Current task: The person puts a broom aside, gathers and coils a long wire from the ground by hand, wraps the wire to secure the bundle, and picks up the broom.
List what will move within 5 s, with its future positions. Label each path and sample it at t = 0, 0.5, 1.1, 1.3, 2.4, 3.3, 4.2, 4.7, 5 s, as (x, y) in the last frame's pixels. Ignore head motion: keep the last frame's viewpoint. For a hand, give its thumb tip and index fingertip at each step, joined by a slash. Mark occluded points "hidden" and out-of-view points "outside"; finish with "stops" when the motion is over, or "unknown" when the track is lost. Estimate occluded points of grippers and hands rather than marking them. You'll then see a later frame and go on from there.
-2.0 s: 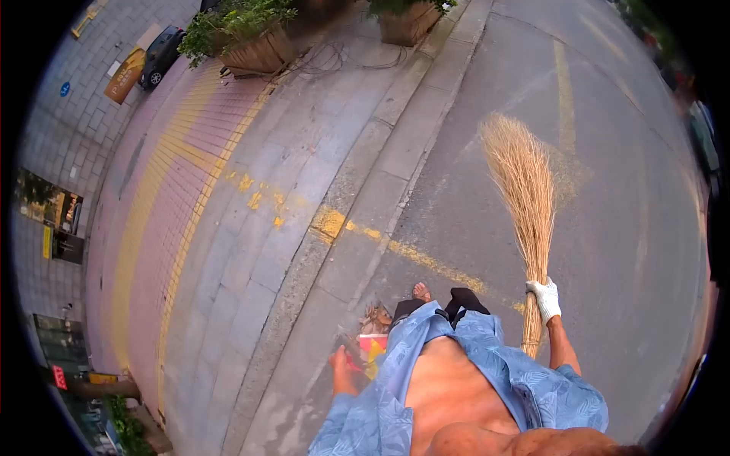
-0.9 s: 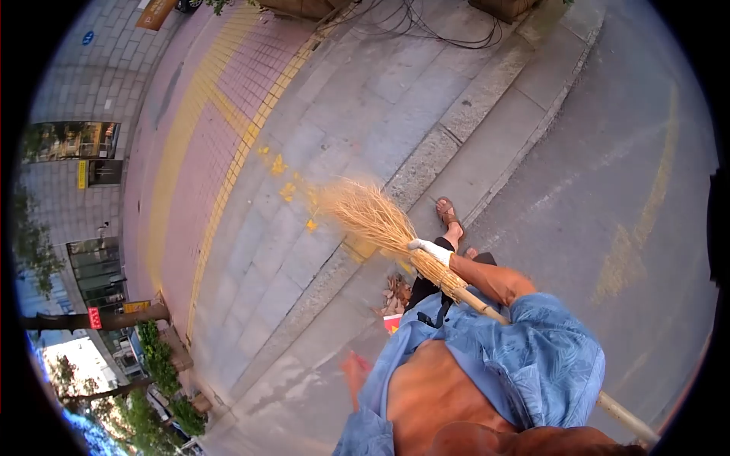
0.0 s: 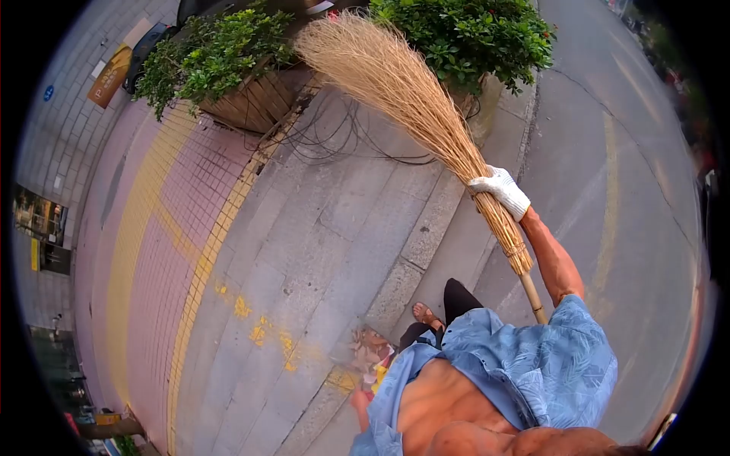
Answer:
straw broom with bamboo handle: (479, 185) (515, 52) (487, 21) (478, 17) (470, 5) stops
dustpan with leaves and yellow bag: (372, 359) (346, 282) (339, 235) (333, 222) (323, 225) stops
long black wire: (333, 135) (333, 135) (333, 135) (333, 135) (333, 135) (354, 153) (338, 68) (332, 67) (330, 79)
left hand: (354, 383)/(362, 388) (316, 288)/(321, 294) (289, 211)/(292, 216) (285, 200)/(290, 204) (288, 198)/(292, 202) (334, 163)/(332, 157) (352, 66)/(347, 68) (323, 54)/(313, 54) (313, 64)/(304, 48)
right hand: (471, 182)/(471, 180) (492, 35)/(513, 19) (473, 2)/outside (480, 17)/(485, 19) (396, 145)/(398, 146) (383, 156)/(393, 160) (358, 60)/(363, 66) (332, 46)/(347, 57) (318, 52)/(338, 54)

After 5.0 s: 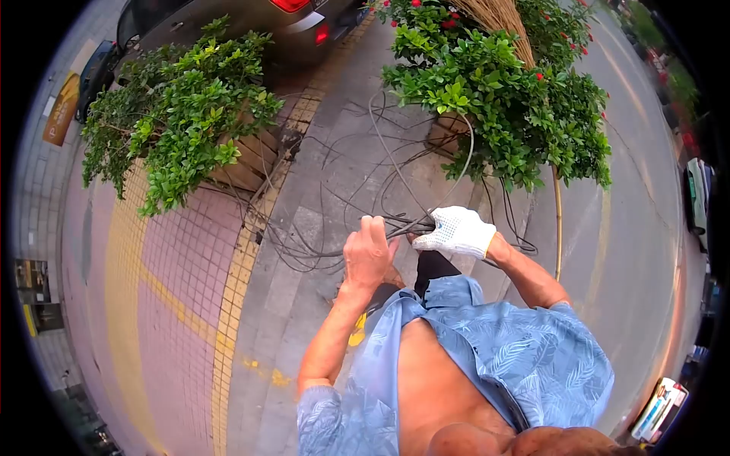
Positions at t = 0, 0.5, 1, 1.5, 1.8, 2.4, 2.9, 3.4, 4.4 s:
long black wire: (399, 226) (398, 202) (410, 191) (404, 184) (398, 161) (353, 2) (383, 168) (255, 59) (316, 129)
left hand: (396, 239)/(382, 218) (379, 196)/(369, 189) (395, 206)/(383, 190) (387, 168)/(387, 135) (381, 159)/(377, 153) outside (361, 2)/outside (453, 101)/(423, 49) outside
right hand: (419, 243)/(437, 232) (425, 210)/(431, 189) (437, 199)/(447, 186) (442, 201)/(445, 186) (443, 170)/(443, 150) (475, 146)/(448, 31) (563, 36)/(564, 17) outside (306, 94)/(306, 91)

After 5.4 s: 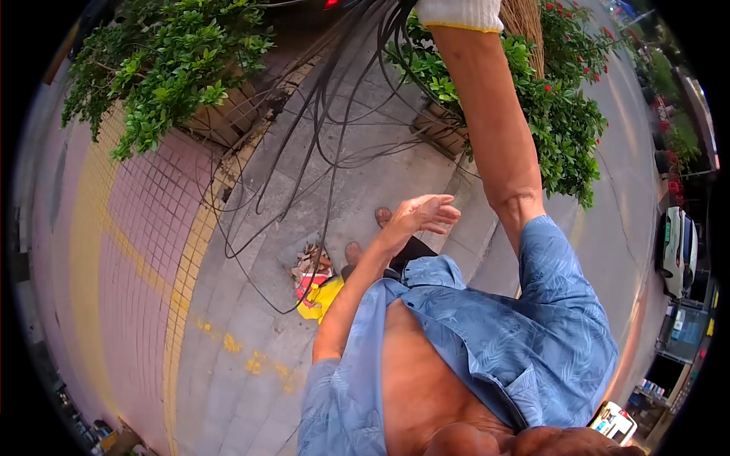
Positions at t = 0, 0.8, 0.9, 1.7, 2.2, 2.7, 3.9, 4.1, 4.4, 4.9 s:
long black wire: (348, 63) (245, 111) (225, 114) (436, 95) (466, 231) (458, 272) (436, 208) (436, 212) (443, 207) (433, 200)
left hand: (436, 199)/(451, 199) (283, 72)/(245, 45) (265, 74)/(232, 52) (296, 187)/(377, 177) (368, 188)/(427, 201) (413, 186)/(432, 194) (444, 260)/(444, 266) (448, 261)/(445, 268) (411, 254)/(411, 249) (311, 236)/(321, 235)

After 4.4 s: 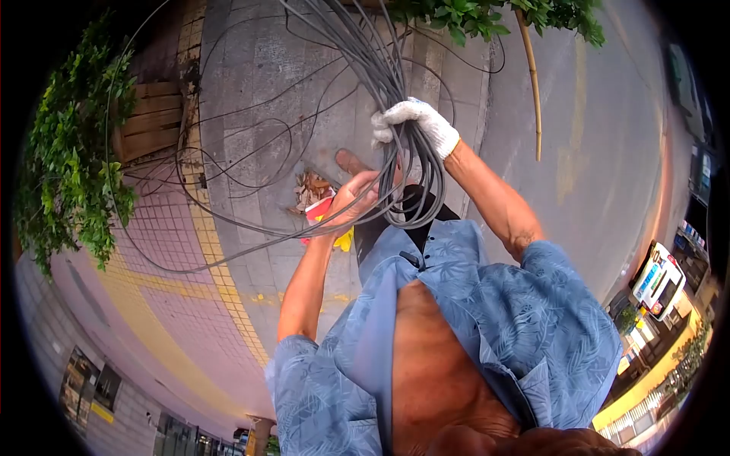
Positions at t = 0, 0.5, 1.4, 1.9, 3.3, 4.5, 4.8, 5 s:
long black wire: (394, 108) (372, 108) (305, 170) (269, 211) (291, 208) (320, 180) (335, 182) (361, 191)
left hand: (377, 194)/(381, 175) (251, 238)/(271, 211) (280, 169)/(291, 170) (285, 228)/(285, 210) (336, 234)/(314, 219) (371, 199)/(348, 188) (376, 200)/(347, 184) (381, 213)/(365, 195)
right hand: (392, 113)/(378, 119) (373, 123)/(367, 126) (329, 199)/(334, 200) (303, 234)/(307, 227) (155, 216)/(150, 216) (132, 118)/(130, 112) outside outside

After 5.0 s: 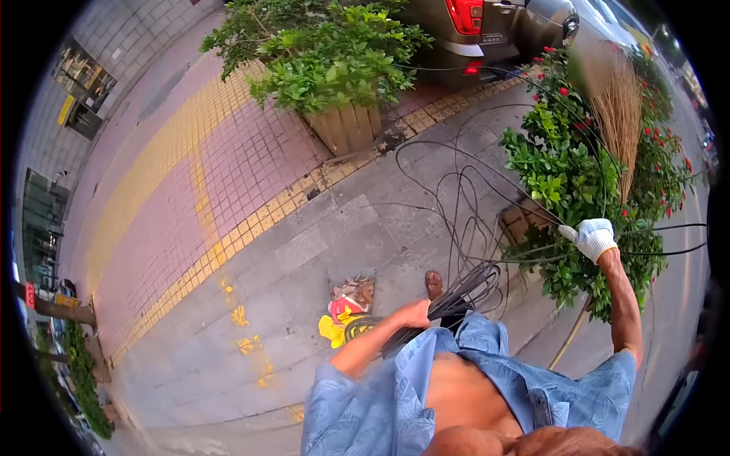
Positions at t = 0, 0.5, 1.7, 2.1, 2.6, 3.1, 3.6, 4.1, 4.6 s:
long black wire: (447, 302) (448, 345) (370, 219) (412, 198) (416, 200) (392, 253) (415, 292) (441, 299) (486, 312)
left hand: (430, 328)/(429, 313) (419, 350)/(423, 337) (372, 246)/(353, 234) (397, 203)/(376, 189) (389, 190)/(383, 181) (352, 232)/(355, 227) (385, 277)/(380, 278) (415, 295)/(411, 299) (476, 302)/(493, 293)
right hand: (563, 229)/(587, 242) (571, 277)/(573, 267) (482, 240)/(471, 259) (465, 309)/(458, 310) (470, 337)/(473, 334) (501, 264)/(496, 257) (426, 211)/(422, 203) (472, 235)/(456, 221) (469, 264)/(452, 251)

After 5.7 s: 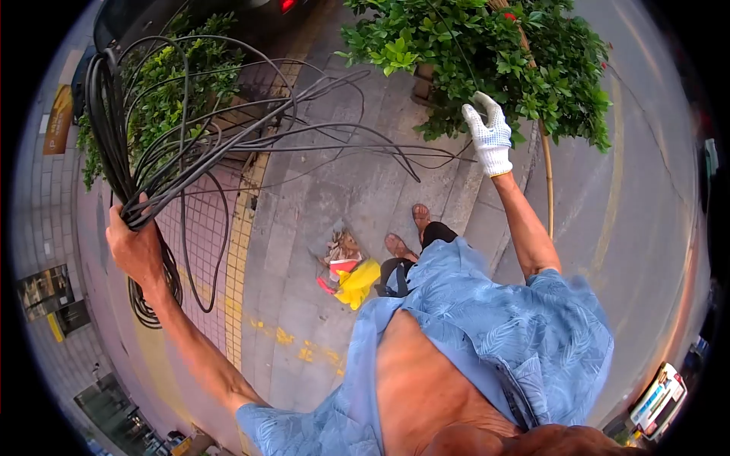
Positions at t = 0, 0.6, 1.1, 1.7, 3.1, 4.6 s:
long black wire: (154, 188) (89, 297) (119, 395) (124, 403) (265, 182) (418, 416)
left hand: (142, 197)/(125, 206) (77, 337)/(72, 340) (113, 441)/(114, 435) outside (253, 186)/(240, 195) (421, 425)/(415, 429)
right hand: (466, 109)/(478, 95) (454, 1)/outside (227, 72)/(230, 86) (192, 206)/(217, 209) (464, 240)/(474, 248) (503, 327)/(508, 321)

